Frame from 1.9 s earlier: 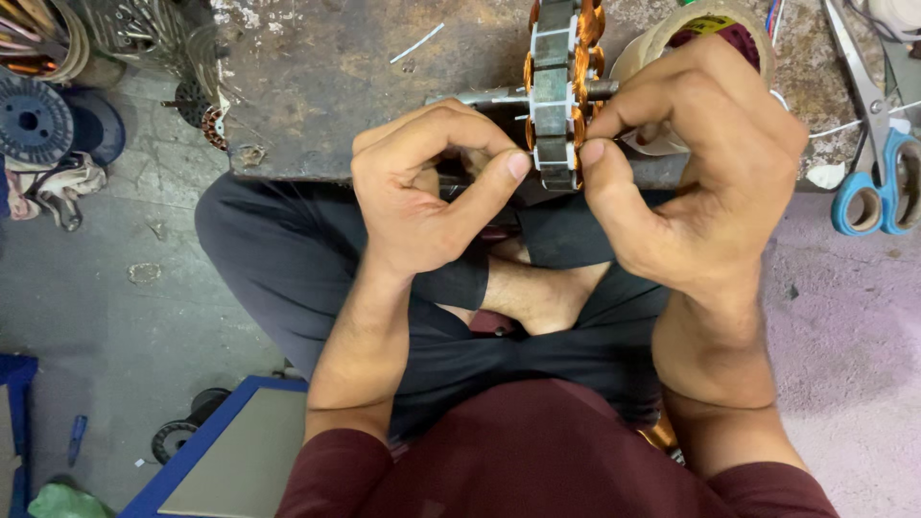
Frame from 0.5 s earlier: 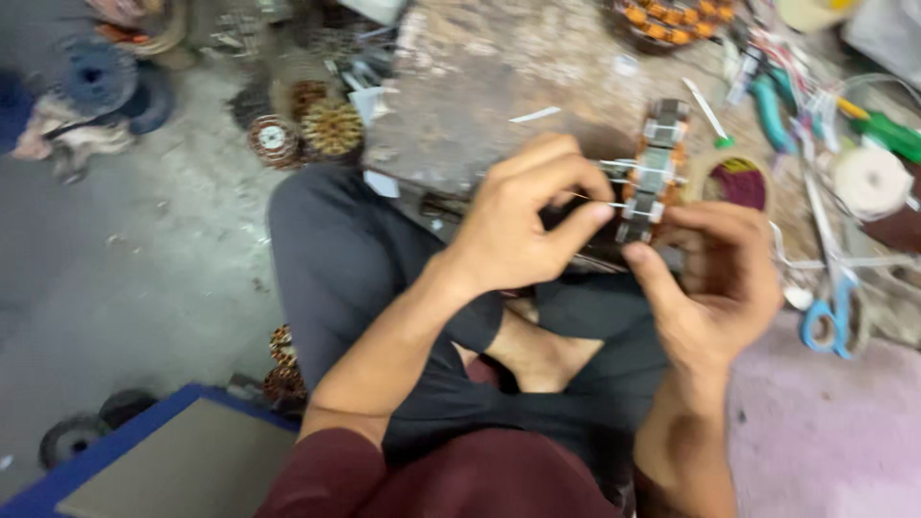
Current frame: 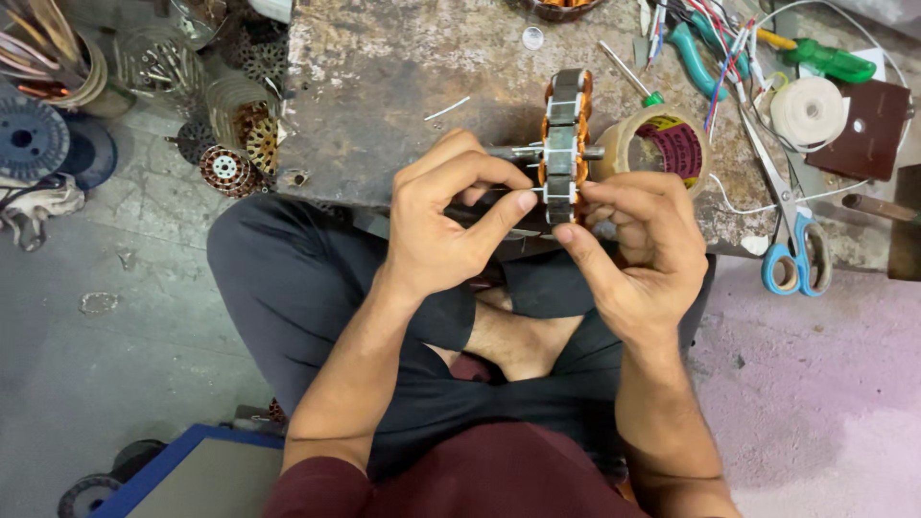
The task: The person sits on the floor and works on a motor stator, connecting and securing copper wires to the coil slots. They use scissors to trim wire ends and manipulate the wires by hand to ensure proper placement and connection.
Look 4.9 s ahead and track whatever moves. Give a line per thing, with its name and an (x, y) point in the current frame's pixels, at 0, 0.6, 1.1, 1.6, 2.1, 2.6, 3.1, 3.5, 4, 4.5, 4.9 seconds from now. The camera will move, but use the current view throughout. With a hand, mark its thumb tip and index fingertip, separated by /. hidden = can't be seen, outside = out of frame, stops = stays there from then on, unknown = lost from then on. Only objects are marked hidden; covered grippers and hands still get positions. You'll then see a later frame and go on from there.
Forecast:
copper-wound motor stator: (566, 147) (568, 150) (656, 156) (682, 165) (687, 163) (658, 159) (645, 146) (613, 148) (609, 149) (612, 149) (626, 161)
steel shaft rod: (527, 152) (529, 157) (592, 137) (637, 125) (702, 103) (676, 117) (682, 126) (665, 125) (660, 124) (659, 124) (667, 131)
left hand: (528, 195)/(520, 183) (529, 199)/(520, 182) (560, 216)/(505, 117) (683, 144)/(619, 142) (743, 147)/(709, 114) (699, 154)/(700, 102) (623, 237)/(631, 181) (618, 215)/(623, 179) (617, 204)/(615, 184) (627, 205)/(605, 118) (628, 239)/(649, 55)
right hand: (562, 229)/(595, 189) (541, 236)/(609, 127) (662, 232)/(714, 164) (622, 247)/(718, 189) (600, 223)/(770, 121) (590, 212)/(746, 99) (656, 256)/(656, 247) (642, 194)/(637, 175) (654, 185)/(652, 177) (668, 200)/(651, 178) (765, 208)/(814, 192)

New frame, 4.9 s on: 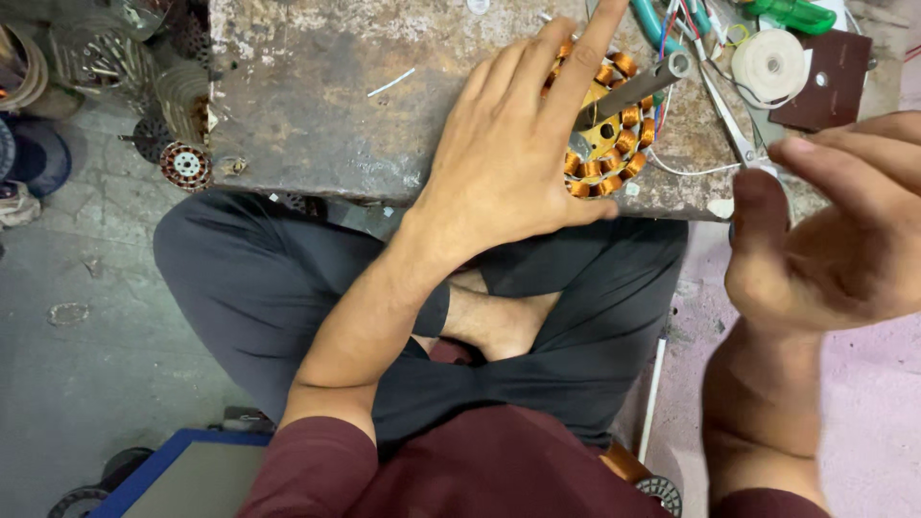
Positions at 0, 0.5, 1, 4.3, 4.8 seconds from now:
copper-wound motor stator: (593, 127) (480, 59) (495, 81) outside outside
steel shaft rod: (633, 91) (407, 4) (362, 37) outside outside
left hand: (602, 209)/(608, 8) (405, 120)/outside (481, 219)/outside unknown
right hand: (737, 167)/(785, 147) (612, 211)/(667, 185) (612, 233)/(690, 199) outside outside

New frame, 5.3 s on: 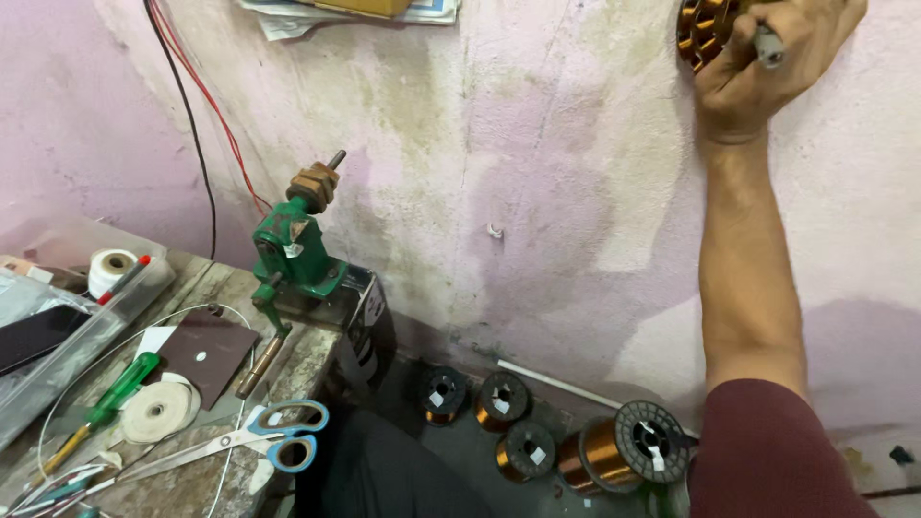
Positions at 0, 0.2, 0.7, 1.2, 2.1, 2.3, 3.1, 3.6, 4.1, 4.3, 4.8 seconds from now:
copper-wound motor stator: (731, 22) (746, 74) outside outside outside outside outside outside outside stops
steel shaft rod: (763, 40) (801, 125) (300, 447) hidden hidden hidden outside outside outside outside outside
left hand: (363, 506)/(296, 476) (360, 496)/(290, 457) outside outside outside outside outside outside outside outside outside
right hand: (739, 30)/(748, 26) (775, 107)/(772, 92) (313, 435)/(292, 467) outside outside outside outside outside outside outside outside

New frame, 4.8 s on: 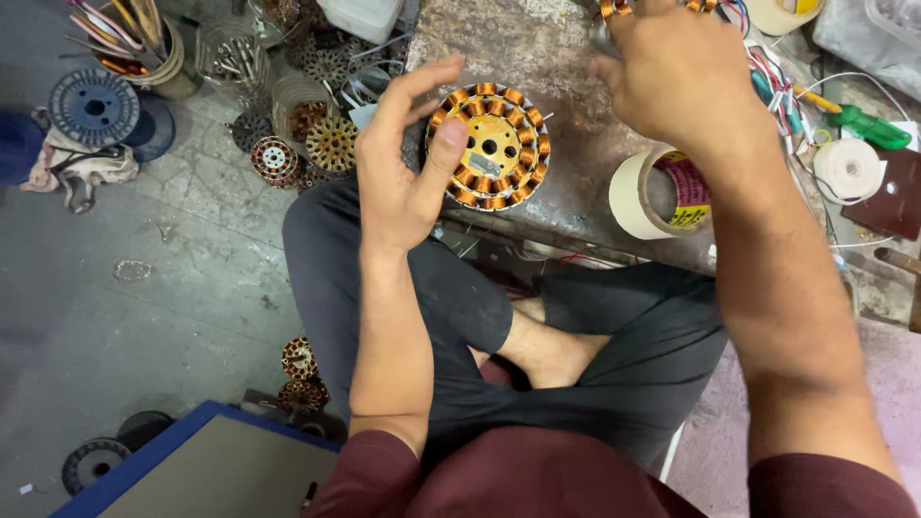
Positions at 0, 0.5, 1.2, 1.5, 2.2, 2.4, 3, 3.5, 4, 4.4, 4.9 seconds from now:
copper-wound motor stator: (488, 147) (495, 157) (646, 184) (644, 187) (662, 183) (659, 182) (651, 186) (658, 189) (666, 160) (621, 160) (646, 168)
steel shaft rod: (670, 73) (652, 84) stops
left hand: (466, 124)/(453, 70) (528, 220)/(493, 58) (668, 256)/(700, 85) (662, 258)/(690, 108) (627, 248)/(656, 206) (651, 236)/(666, 213) (654, 227)/(656, 219) (666, 253)/(688, 179) (687, 242)/(661, 59) (601, 231)/(604, 89) (644, 246)/(603, 78)
right hand: (592, 67)/(629, 53) (689, 187)/(738, 123) (598, 244)/(727, 155) (601, 238)/(724, 152) (698, 232)/(707, 229) (693, 222)/(703, 215) (691, 228)/(692, 228) (693, 235)/(698, 221) (706, 272)/(761, 261) (579, 274)/(615, 240) (589, 285)/(625, 262)

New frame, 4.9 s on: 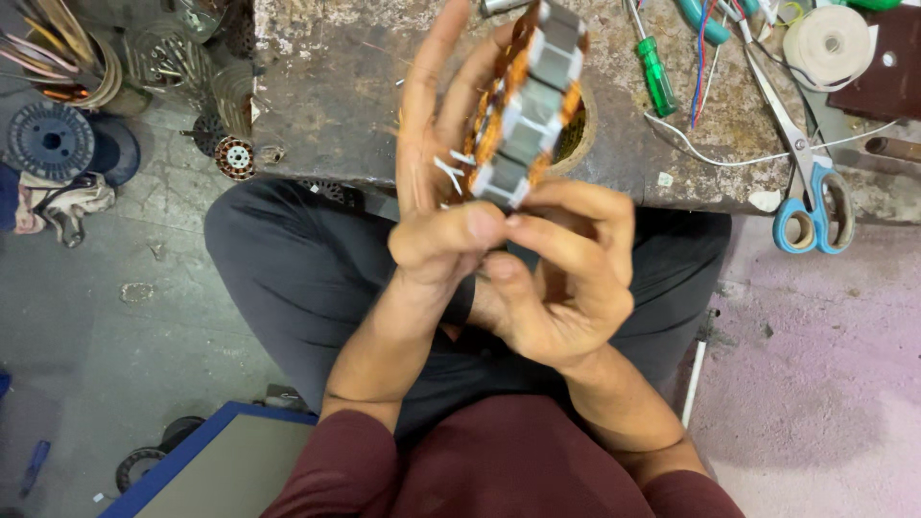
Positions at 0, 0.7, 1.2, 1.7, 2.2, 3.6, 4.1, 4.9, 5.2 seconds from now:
copper-wound motor stator: (527, 104) (564, 123) (557, 116) (555, 116) (552, 117) (559, 117) stops
left hand: (497, 212)/(452, 2) (584, 205)/(564, 23) (559, 191)/(548, 158) (563, 175)/(559, 157) (568, 166)/(562, 149) (573, 164)/(569, 154) (576, 166)/(574, 153) (582, 170)/(581, 154) (577, 164)/(580, 153)
right hand: (497, 254)/(528, 222) (628, 193)/(634, 197) (600, 163)/(603, 166) (589, 171)/(598, 168) (601, 157)/(611, 145) (644, 143)/(649, 131) (644, 146)/(646, 130) (618, 199)/(627, 179) (643, 142)/(642, 127)

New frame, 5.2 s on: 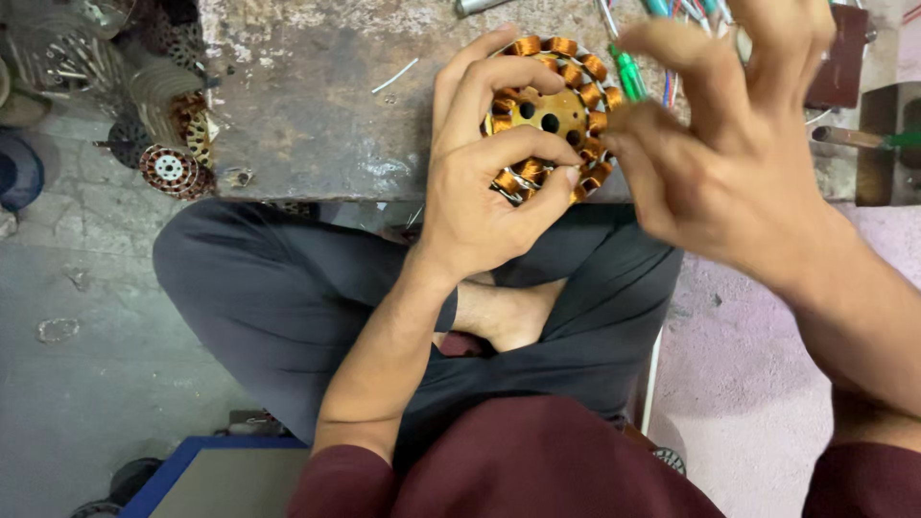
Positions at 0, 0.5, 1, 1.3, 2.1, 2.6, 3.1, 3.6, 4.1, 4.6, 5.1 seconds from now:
left hand: (562, 173)/(566, 162) (566, 174)/(572, 163) (572, 174)/(576, 164) (553, 174)/(552, 156) (617, 210)/(627, 192) (623, 212)/(631, 204) (626, 224)/(638, 212) (629, 222)/(637, 212) (631, 228)/(641, 217) (612, 203)/(629, 181) (549, 200)/(545, 184)
right hand: (627, 149)/(628, 135) (626, 153)/(629, 131) (629, 156)/(644, 136) (646, 205)/(675, 195) (669, 179)/(685, 173) (677, 179)/(696, 181) (667, 197)/(683, 197) (644, 241)/(664, 239) (665, 247)/(683, 240) (792, 77)/(816, 62) (684, 123)/(711, 84)

